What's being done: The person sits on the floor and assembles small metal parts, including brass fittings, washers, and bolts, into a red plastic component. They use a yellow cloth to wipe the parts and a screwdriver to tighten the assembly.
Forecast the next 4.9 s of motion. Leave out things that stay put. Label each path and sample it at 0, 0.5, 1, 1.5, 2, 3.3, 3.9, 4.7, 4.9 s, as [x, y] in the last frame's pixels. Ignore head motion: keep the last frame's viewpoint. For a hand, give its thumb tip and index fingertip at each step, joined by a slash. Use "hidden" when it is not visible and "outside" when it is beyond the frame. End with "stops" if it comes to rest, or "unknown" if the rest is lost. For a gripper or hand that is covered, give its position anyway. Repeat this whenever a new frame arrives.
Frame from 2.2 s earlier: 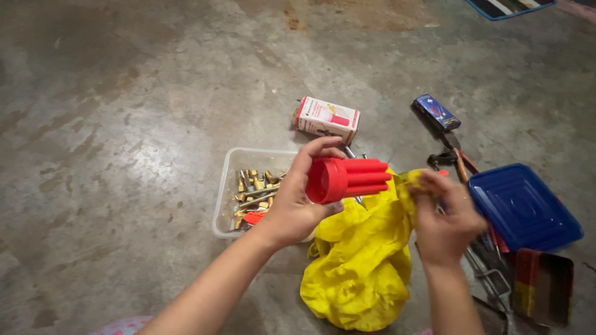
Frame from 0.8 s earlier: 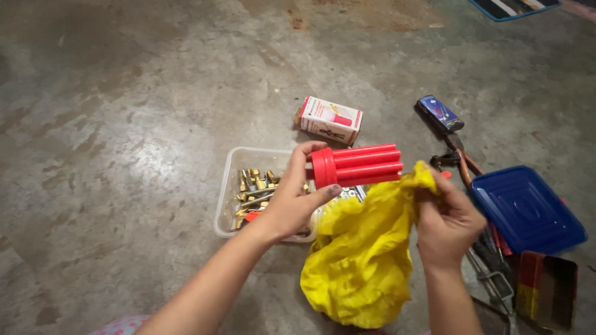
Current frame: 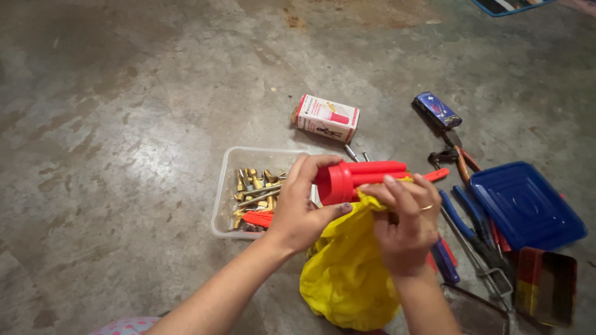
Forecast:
red ribbed plastic holder: [359, 179] [359, 185] [353, 184] [366, 201] [337, 177] [342, 190] [328, 186] [319, 179] [323, 193]
yellow cloth: [346, 263] [360, 261] [356, 262] [355, 262] [345, 261] [349, 264] [347, 262] [332, 258] [343, 262]
left hand: [349, 207]/[336, 161] [344, 209]/[347, 169] [332, 208]/[338, 170] [331, 222]/[357, 194] [320, 173]/[302, 153] [352, 228]/[347, 172] [326, 200]/[335, 160] [319, 193]/[328, 150] [330, 218]/[329, 155]
right hand: [384, 196]/[389, 178] [405, 181]/[421, 174] [408, 181]/[407, 172] [414, 175]/[402, 174] [387, 187]/[382, 180] [389, 194]/[393, 193] [362, 202]/[353, 179] [345, 212]/[361, 193] [368, 206]/[367, 203]

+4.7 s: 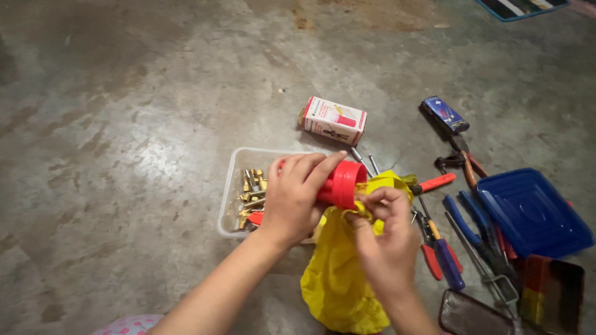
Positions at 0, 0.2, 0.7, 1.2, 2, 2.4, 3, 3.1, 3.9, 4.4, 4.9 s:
red ribbed plastic holder: [331, 181] [333, 195] [326, 182] [338, 188] [332, 171] [316, 163] [338, 185] [334, 184] [320, 183] [267, 153] [258, 152]
yellow cloth: [342, 261] [353, 265] [342, 262] [354, 267] [360, 258] [360, 257] [359, 260] [356, 261] [345, 267] [351, 275] [272, 297]
left hand: [329, 195]/[341, 152] [340, 220]/[341, 157] [325, 190]/[339, 160] [327, 204]/[341, 168] [341, 191]/[321, 155] [302, 153]/[312, 150] [324, 171]/[337, 172] [324, 171]/[335, 171] [312, 169]/[329, 171] [241, 129]/[264, 132] [245, 127]/[257, 130]
right hand: [355, 214]/[372, 196] [378, 210]/[379, 206] [342, 220]/[358, 212] [376, 213]/[365, 197] [422, 196]/[428, 176] [402, 195]/[416, 184] [402, 186]/[407, 179] [393, 198]/[398, 189] [336, 221]/[330, 201] [361, 268]/[362, 233] outside/[246, 323]

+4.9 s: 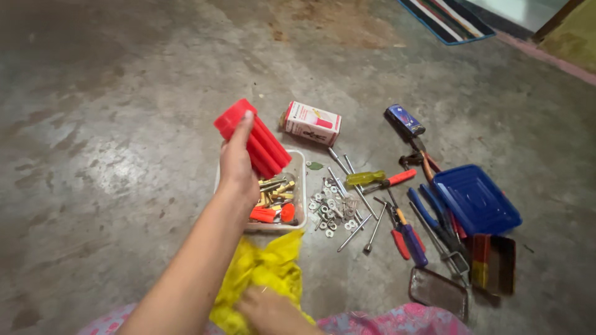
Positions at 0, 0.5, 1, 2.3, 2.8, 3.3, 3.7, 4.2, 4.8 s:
red ribbed plastic holder: [254, 140] [305, 164] [349, 178] [327, 163] [321, 160] [326, 162] [326, 158] [314, 155] [314, 155]
left hand: [246, 115]/[253, 120] [318, 173]/[298, 143] [342, 198]/[328, 155] [270, 137]/[266, 123] [247, 118]/[241, 105] [234, 114]/[227, 100] [235, 117]/[229, 103] [223, 115]/[216, 100] [213, 112]/[206, 96]
right hand: [245, 315]/[238, 305] [355, 211]/[351, 182] [334, 199]/[356, 163] [314, 175]/[340, 150] [306, 169]/[333, 150] [312, 174]/[342, 152] [313, 171]/[341, 147] [313, 167]/[329, 143] [261, 204]/[259, 186]

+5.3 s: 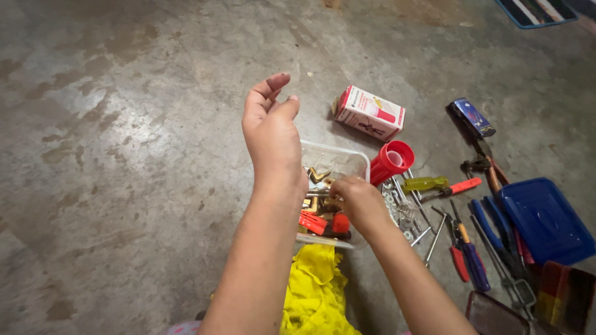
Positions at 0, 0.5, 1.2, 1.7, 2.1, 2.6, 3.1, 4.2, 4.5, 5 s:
right hand: [338, 199]/[333, 193] [338, 194]/[327, 177] [338, 188]/[331, 180] [338, 173]/[339, 163] [324, 177]/[320, 174] [345, 192]/[338, 188] [373, 162]/[368, 153] [378, 117]/[369, 111] [373, 109]/[365, 105] [381, 134]/[388, 96]

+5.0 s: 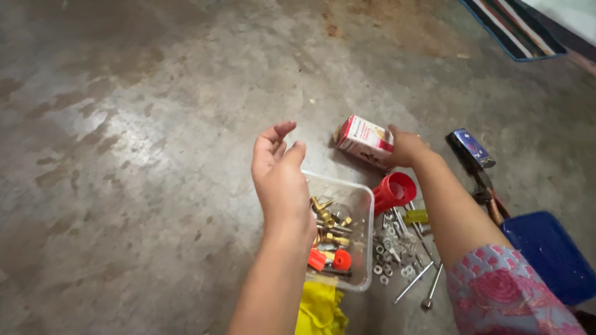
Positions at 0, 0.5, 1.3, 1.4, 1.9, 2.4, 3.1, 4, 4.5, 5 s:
yellow cloth: [320, 310] [320, 310] [320, 310] [320, 310] [320, 310] [320, 310] [320, 310] [320, 310] [448, 304] [462, 303]
red and white cardboard box: [368, 142] [411, 140] [407, 144] stops
clear plastic tub of brass fittings: [326, 229] [326, 229] [328, 224] [325, 222] [316, 196] [326, 198] stops
translucent yellow screwdriver handle: [417, 216] [417, 216] [417, 216] [417, 216] [417, 216] [417, 216] [422, 210] [363, 186] [388, 196] [419, 215]
left hand: [300, 144]/[291, 125] [310, 152]/[301, 134] [320, 145]/[311, 126] [318, 146]/[309, 126] [315, 143]/[308, 125] [322, 149]/[315, 131] [371, 191]/[372, 178] [380, 187]/[381, 176] [399, 179]/[398, 177] [459, 227]/[460, 224]
right hand: [383, 164]/[391, 126] [419, 149]/[439, 132] [330, 294]/[330, 261] [335, 280]/[334, 250] [312, 231]/[312, 201] [388, 217]/[389, 193] [444, 226]/[439, 201] [360, 325]/[364, 298] [501, 283]/[487, 279] [464, 265]/[496, 242]

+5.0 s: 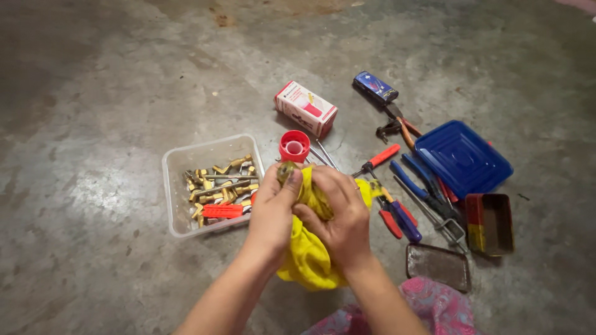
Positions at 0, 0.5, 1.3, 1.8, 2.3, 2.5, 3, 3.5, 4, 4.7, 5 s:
red ribbed plastic holder: [294, 149] [294, 149] [294, 149] [294, 149] [294, 149] [294, 149] [294, 149] [294, 149] [294, 149] [291, 164] [292, 162]
yellow cloth: [312, 237] [308, 235] [307, 228] [317, 235] [348, 196] [305, 204] [284, 275] [242, 294] stops
translucent yellow screwdriver handle: [289, 174] [283, 176] [292, 172] [298, 173] [292, 181] [266, 168] [189, 131] [288, 194] [305, 143] [297, 150] [294, 153]
left hand: [295, 172]/[305, 170] [272, 163]/[294, 167] [285, 184]/[294, 152] [297, 186]/[296, 155] [285, 193]/[292, 143] [293, 201]/[285, 124] [212, 139]/[188, 98] [279, 207]/[284, 158] [259, 199]/[240, 144] [240, 191]/[221, 149] [248, 199]/[230, 151]
right hand: [298, 203]/[316, 175] [299, 208]/[318, 183] [327, 202]/[306, 172] [343, 200]/[328, 178] [369, 172]/[376, 154] [301, 202]/[302, 177] [301, 213]/[289, 208] [292, 207]/[292, 181] [307, 141]/[308, 127] [285, 160]/[286, 135] [283, 165]/[285, 136]

